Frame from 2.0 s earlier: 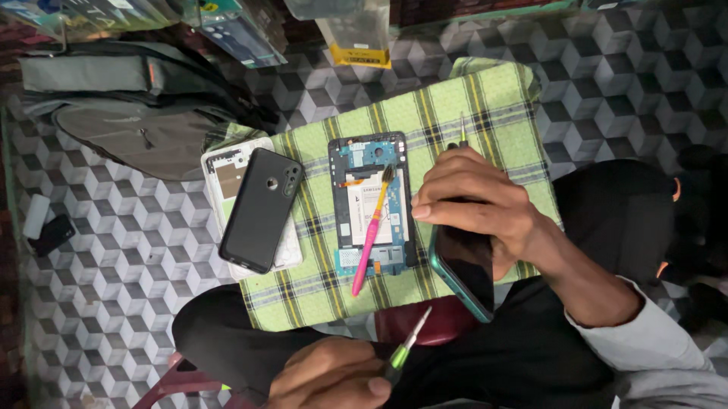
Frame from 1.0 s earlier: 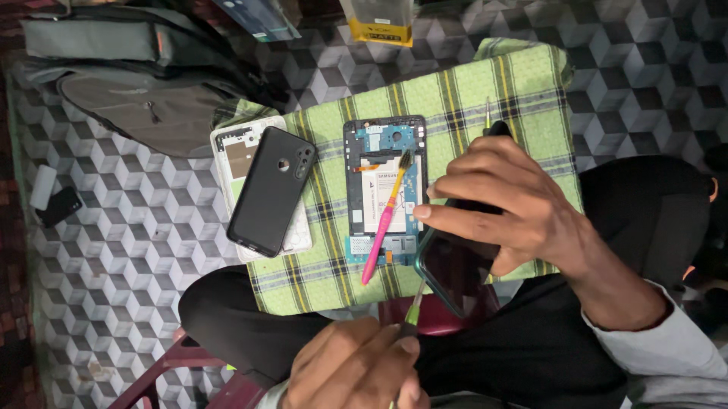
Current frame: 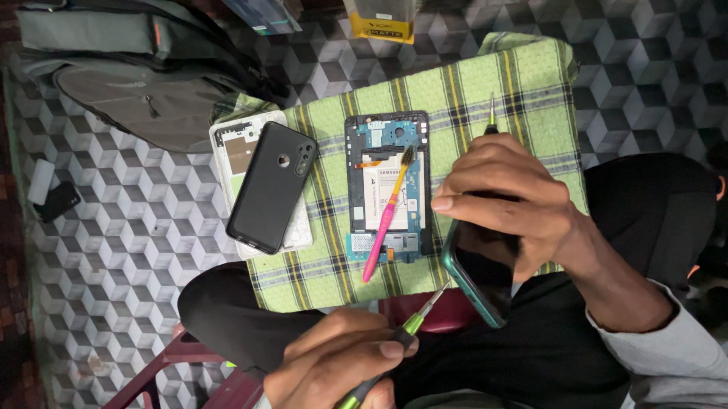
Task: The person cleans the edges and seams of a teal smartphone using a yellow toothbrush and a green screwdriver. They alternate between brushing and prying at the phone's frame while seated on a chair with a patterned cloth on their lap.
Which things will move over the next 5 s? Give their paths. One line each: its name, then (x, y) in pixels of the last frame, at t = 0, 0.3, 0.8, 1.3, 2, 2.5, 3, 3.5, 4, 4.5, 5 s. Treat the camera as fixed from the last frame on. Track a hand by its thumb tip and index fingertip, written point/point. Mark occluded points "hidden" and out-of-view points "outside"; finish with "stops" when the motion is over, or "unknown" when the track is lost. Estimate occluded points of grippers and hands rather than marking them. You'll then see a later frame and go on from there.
teal smartphone: (482, 257) (474, 258) (462, 259) (467, 256) (473, 252) (466, 255) (471, 256) (478, 257) (473, 260) (478, 261) (476, 266)
green and black screwdriver: (383, 359) (381, 359) (362, 358) (370, 361) (405, 352) (407, 343) (370, 359) (371, 365) (377, 364) (332, 326) (357, 358)
left hand: (398, 373)/(391, 341) (398, 366)/(389, 332) (382, 337)/(382, 313) (386, 355)/(382, 328) (415, 366)/(405, 350) (423, 359)/(410, 339) (375, 355)/(378, 329) (381, 381)/(385, 340) (394, 361)/(394, 331) (314, 312)/(357, 296) (364, 361)/(380, 328)
right hand: (510, 298)/(442, 205) (476, 296)/(433, 208) (466, 270)/(426, 213) (446, 231)/(430, 206) (449, 236)/(434, 200) (446, 229)/(431, 204) (452, 260)/(434, 204) (494, 282)/(441, 202) (494, 289)/(437, 207) (461, 262)/(437, 210) (460, 264)/(437, 218)

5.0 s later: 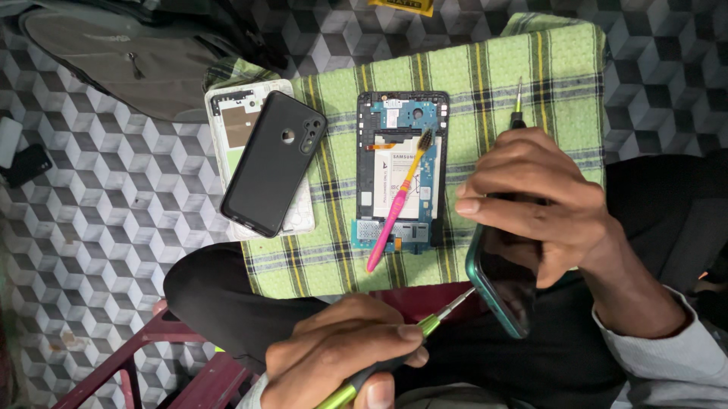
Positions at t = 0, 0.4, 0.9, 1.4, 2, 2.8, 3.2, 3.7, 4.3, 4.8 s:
teal smartphone: (504, 262) (500, 263) (502, 263) (502, 263) (502, 254) (502, 259) (506, 255) (494, 255) (481, 258) (483, 259)
green and black screwdriver: (381, 362) (382, 361) (369, 363) (361, 348) (356, 335) (380, 354) (418, 368) (439, 371) (427, 354) (427, 354)
left hand: (393, 368)/(404, 329) (393, 356)/(403, 323) (375, 369)/(392, 332) (373, 345)/(401, 314) (346, 332)/(390, 310) (384, 348)/(405, 322) (431, 389)/(428, 355) (440, 366)/(445, 357) (436, 352)/(440, 339) (437, 363)/(436, 346)
right hand: (485, 259)/(463, 209) (507, 289)/(459, 210) (535, 297)/(460, 208) (534, 295)/(457, 207) (535, 285)/(462, 198) (476, 243)/(462, 205) (554, 296)/(462, 199) (541, 294)/(451, 201) (479, 265)/(441, 203) (473, 251)/(439, 207)

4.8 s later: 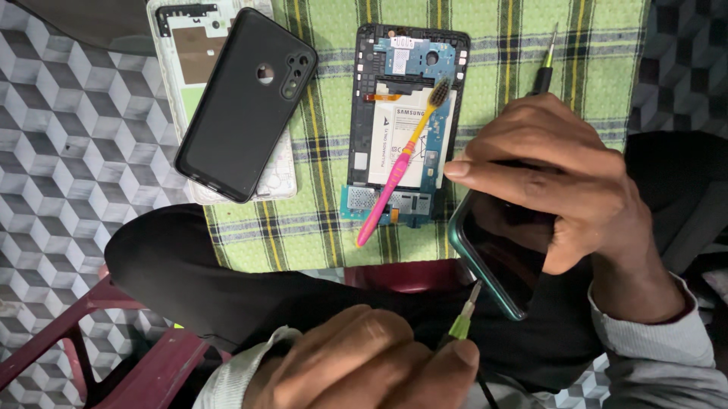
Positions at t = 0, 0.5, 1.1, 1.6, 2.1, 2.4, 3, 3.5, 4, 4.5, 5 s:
teal smartphone: (503, 236) (504, 235) (506, 236) (534, 243) (531, 244) (525, 240) (514, 236) (512, 238) (517, 234) (510, 233) (513, 216)
green and black screwdriver: (444, 352) (451, 361) (442, 354) (419, 374) (439, 371) (447, 369) (356, 316) (353, 310) (339, 321) (420, 359) (442, 368)
left hand: (453, 360)/(458, 346) (455, 369)/(459, 361) (427, 351)/(443, 347) (443, 365)/(432, 360) (447, 380)/(446, 350) (464, 373)/(463, 347) (376, 293)/(416, 287) (362, 298)/(401, 292) (364, 296)/(401, 295) (441, 362)/(441, 334) (451, 351)/(458, 347)
right hand: (489, 226)/(454, 172) (503, 254)/(461, 172) (498, 233)/(459, 167) (595, 284)/(486, 171) (592, 289)/(480, 173) (588, 289)/(472, 169) (575, 291)/(465, 167) (529, 273)/(462, 169) (552, 279)/(462, 162) (494, 216)/(463, 162) (508, 223)/(471, 145)

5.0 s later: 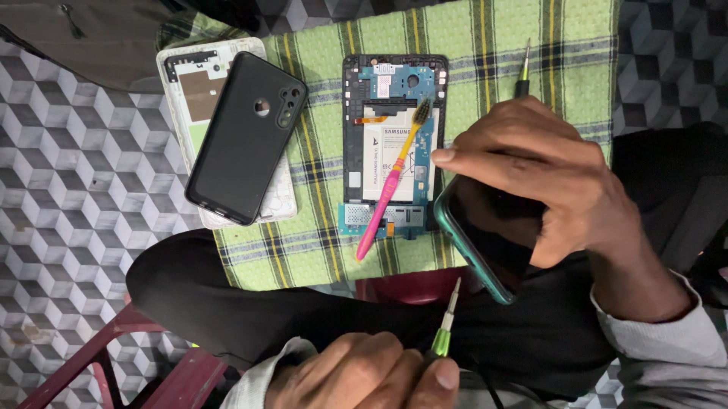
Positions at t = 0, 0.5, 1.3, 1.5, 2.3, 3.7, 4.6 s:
teal smartphone: (490, 225) (484, 228) (479, 233) (481, 230) (485, 233) (515, 243) (504, 250)
green and black screwdriver: (430, 369) (432, 346) (415, 340) (419, 340) (348, 338) (400, 368) (444, 380)
left hand: (439, 354)/(443, 348) (447, 325)/(449, 315) (431, 343)/(436, 321) (424, 335)/(426, 319) (371, 322)/(391, 299) (413, 385)/(424, 343) (463, 379)/(464, 375)
right hand: (488, 231)/(446, 162) (487, 229)/(445, 166) (476, 210)/(439, 173) (486, 214)/(441, 171) (473, 222)/(440, 175) (570, 284)/(461, 185) (557, 289)/(452, 199)

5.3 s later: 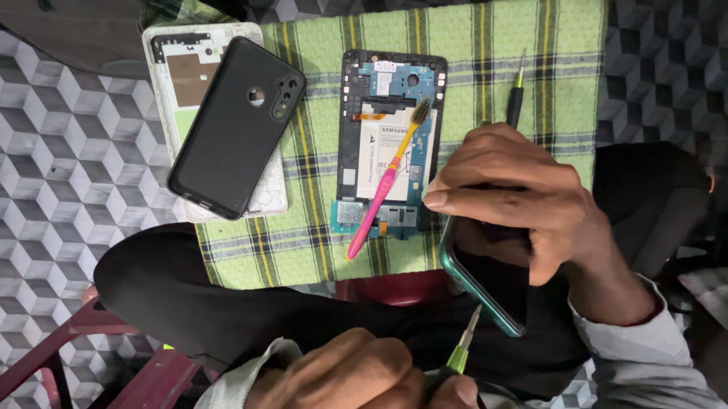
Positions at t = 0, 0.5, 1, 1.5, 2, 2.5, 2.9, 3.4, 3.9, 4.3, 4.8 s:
teal smartphone: (487, 258) (473, 253) (504, 233) (501, 222) (488, 225) (474, 223) (476, 224) (489, 232) (491, 236) (488, 237) (481, 239)
green and black screwdriver: (446, 382) (432, 365) (409, 368) (435, 366) (428, 357) (445, 360) (433, 356) (346, 333) (414, 375) (424, 372) (426, 369)
left hand: (467, 397)/(444, 390) (456, 363)/(446, 369) (428, 394)/(422, 357) (452, 364)/(455, 352) (437, 352)/(448, 348) (453, 354)/(465, 346) (441, 352)/(445, 344) (365, 332)/(388, 317) (448, 381)/(439, 355) (442, 360)/(437, 355) (468, 349)/(476, 346)
right hand: (519, 289)/(439, 203) (469, 258)/(429, 197) (556, 293)/(448, 167) (576, 284)/(446, 165) (485, 233)/(442, 165) (474, 216)/(439, 166) (473, 225)/(441, 168) (484, 240)/(440, 171) (486, 252)/(440, 174) (480, 246)/(433, 174) (477, 225)/(432, 174)

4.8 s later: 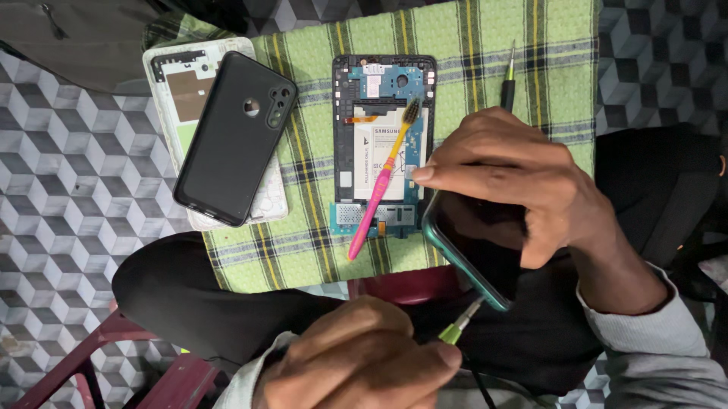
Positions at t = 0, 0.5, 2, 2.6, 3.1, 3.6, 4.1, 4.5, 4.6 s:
teal smartphone: (475, 236) (479, 230) (471, 234) (485, 233) (488, 241) (480, 242) (468, 235) (472, 231) (471, 221)
green and black screwdriver: (419, 362) (340, 331) (363, 357) (425, 396) (449, 389) (457, 387) (462, 381) (379, 362) (354, 334)
left hand: (461, 343)/(465, 338) (384, 315)/(408, 303) (410, 348)/(415, 329) outside/(420, 388) (456, 377)/(414, 384) (470, 394)/(422, 384) (482, 361)/(435, 374) (429, 358)/(429, 340) (408, 338)/(415, 314)
right hand: (472, 223)/(424, 175) (482, 249)/(428, 172) (472, 232)/(425, 172) (477, 239)/(431, 181) (483, 263)/(434, 182) (470, 228)/(428, 185) stops

